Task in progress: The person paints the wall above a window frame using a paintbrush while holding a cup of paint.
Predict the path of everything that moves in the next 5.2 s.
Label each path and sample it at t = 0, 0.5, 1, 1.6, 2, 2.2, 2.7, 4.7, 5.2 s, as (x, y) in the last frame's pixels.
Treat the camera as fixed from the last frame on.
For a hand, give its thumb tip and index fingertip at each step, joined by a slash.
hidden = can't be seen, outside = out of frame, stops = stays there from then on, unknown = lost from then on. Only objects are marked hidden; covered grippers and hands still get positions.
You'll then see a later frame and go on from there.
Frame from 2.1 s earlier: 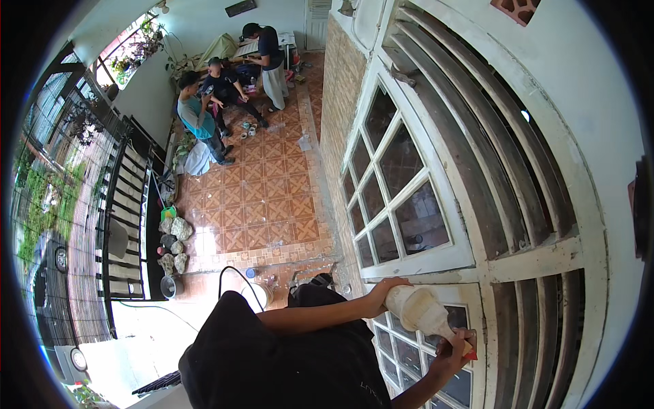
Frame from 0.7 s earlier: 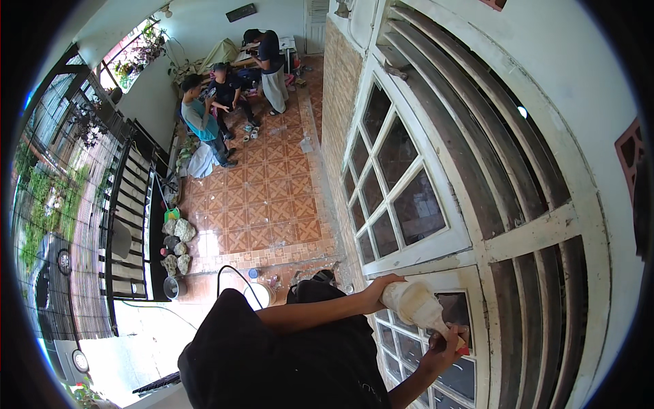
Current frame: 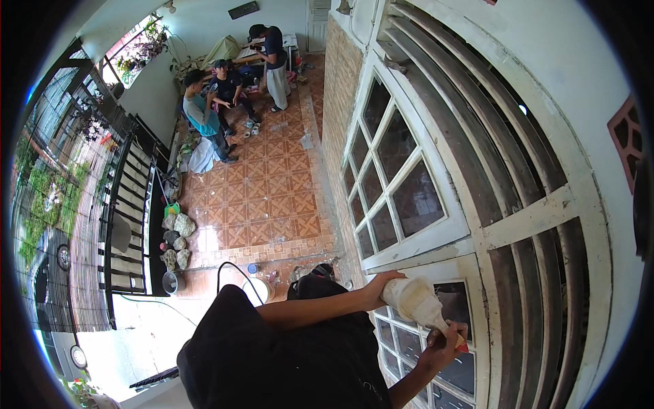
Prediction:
white plastic paint cup: (405, 297) (405, 296) (401, 290) (400, 264) (402, 255) (403, 253) (401, 254) (417, 216) (410, 232)
paintbrush with red-tipped handle: (441, 324) (441, 324) (439, 315) (437, 288) (437, 276) (437, 276) (436, 278) (453, 254) (453, 261)
left hand: (403, 275)/(410, 279) (403, 275)/(409, 280) (399, 267)/(407, 274) (397, 240)/(405, 249) (399, 233)/(408, 243) (400, 232)/(409, 242) (400, 233)/(410, 242) (413, 198)/(426, 207) (411, 208)/(417, 215)
right hand: (457, 325)/(453, 327) (457, 325)/(452, 327) (454, 316)/(450, 319) (452, 289)/(448, 291) (455, 278)/(447, 278) (456, 277)/(447, 276) (455, 279)/(446, 278) (462, 256)/(453, 258) (463, 258)/(466, 262)

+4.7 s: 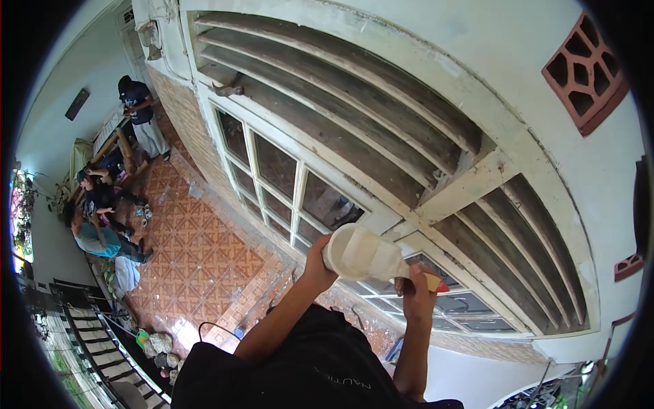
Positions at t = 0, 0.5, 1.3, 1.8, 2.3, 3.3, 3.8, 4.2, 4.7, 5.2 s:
white plastic paint cup: (347, 253) (350, 265) (353, 266) (350, 268) (355, 262) (359, 262) (355, 261) (352, 255) (393, 172) (425, 79)
paintbrush with red-tipped handle: (405, 270) (409, 275) (405, 266) (405, 269) (420, 266) (422, 271) (418, 268) (417, 266) (496, 194) (527, 30)
left hand: (333, 241)/(349, 236) (335, 245)/(344, 243) (331, 248)/(342, 249) (330, 252)/(339, 251) (334, 243)/(345, 245) (343, 242)/(355, 246) (337, 240)/(350, 244) (335, 238)/(351, 238) (369, 152)/(392, 153) (392, 57)/(423, 64)
right hand: (414, 267)/(407, 273) (417, 271)/(422, 267) (407, 261)/(409, 262) (411, 264)/(412, 263) (430, 260)/(427, 263) (435, 264)/(432, 264) (431, 261)/(427, 262) (427, 258)/(425, 264) (492, 186)/(494, 202) (525, 24)/(533, 41)

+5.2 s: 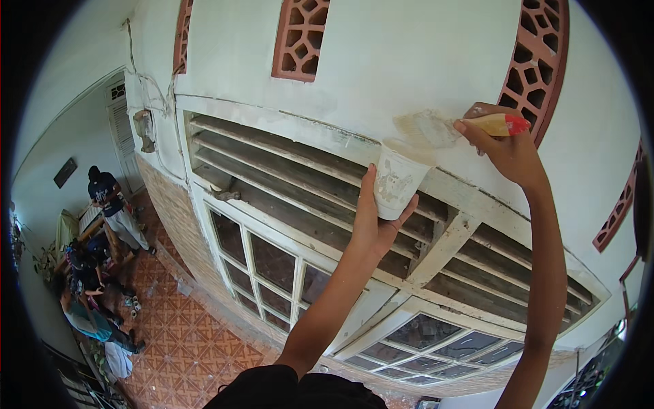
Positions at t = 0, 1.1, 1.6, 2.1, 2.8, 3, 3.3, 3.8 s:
white plastic paint cup: (398, 180) (361, 278) (359, 299) (351, 312) (346, 315) (347, 315) (344, 315) (338, 317)
paintbrush with red-tipped handle: (462, 128) (456, 78) (419, 178) (460, 78) (449, 83) (440, 76) (409, 159) (389, 153)
left hand: (373, 169)/(394, 167) (338, 272)/(356, 268) (337, 296)/(351, 292) (332, 307)/(347, 305) (326, 312)/(342, 309) (327, 312)/(342, 309) (323, 310)/(339, 308) (317, 312)/(334, 309)
right hand: (460, 126)/(467, 132) (453, 90)/(460, 81) (421, 182)/(426, 174) (456, 87)/(460, 73) (447, 88)/(450, 75) (447, 88)/(441, 75) (411, 165)/(417, 158) (392, 141)/(393, 138)

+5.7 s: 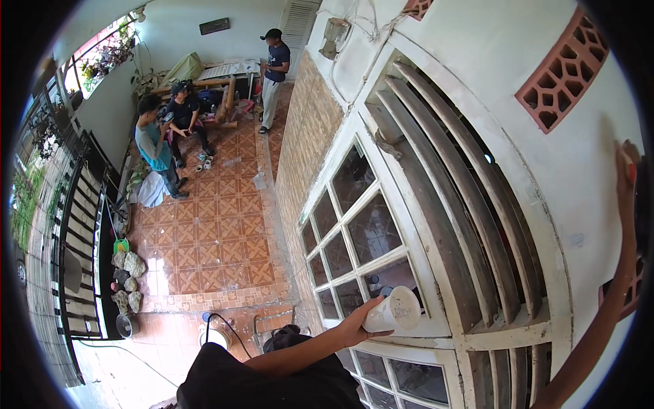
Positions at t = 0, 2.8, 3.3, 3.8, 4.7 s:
white plastic paint cup: (394, 312) (381, 331) (381, 329) (382, 327) (375, 319)
paintbrush with red-tipped handle: (623, 158) hidden hidden (594, 294) hidden
left hand: (380, 297)/(391, 303) (375, 312)/(384, 319) (373, 311)/(383, 316) (374, 311)/(384, 316) (368, 305)/(381, 310)

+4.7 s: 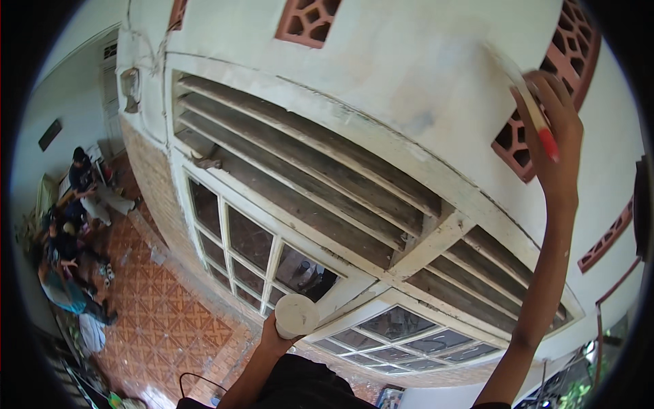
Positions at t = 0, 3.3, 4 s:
white plastic paint cup: (295, 316) (299, 340) (345, 346)
paintbrush with red-tipped handle: (524, 94) (514, 192) (400, 349)
left hand: (279, 309)/(294, 304) (274, 332)/(290, 323) (326, 333)/(336, 330)
right hand: (520, 103)/(526, 87) (503, 224)/(502, 213) (397, 346)/(402, 344)

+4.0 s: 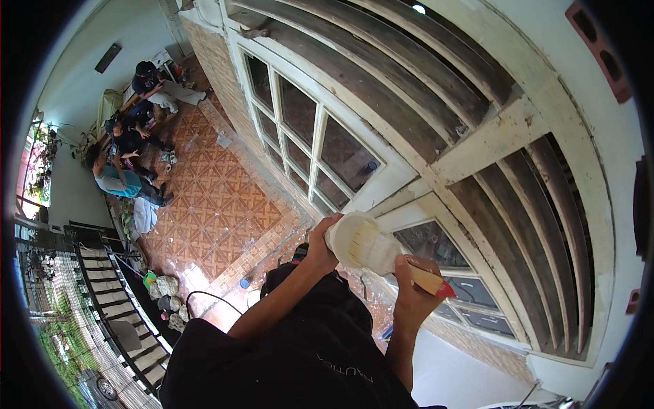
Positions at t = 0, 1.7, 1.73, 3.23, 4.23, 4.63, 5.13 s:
white plastic paint cup: (352, 240) (356, 249) (356, 249) (370, 245) outside outside (318, 34)
paintbrush with red-tipped handle: (405, 268) (373, 258) (374, 259) (421, 268) hidden hidden hidden
left hand: (335, 217)/(349, 219) (341, 223)/(351, 228) (341, 224)/(351, 228) (376, 245)/(377, 228) outside outside (279, 33)/(307, 25)
right hand: (401, 261)/(409, 262) (366, 253)/(371, 249) (366, 253)/(371, 250) (416, 263)/(419, 260) unknown

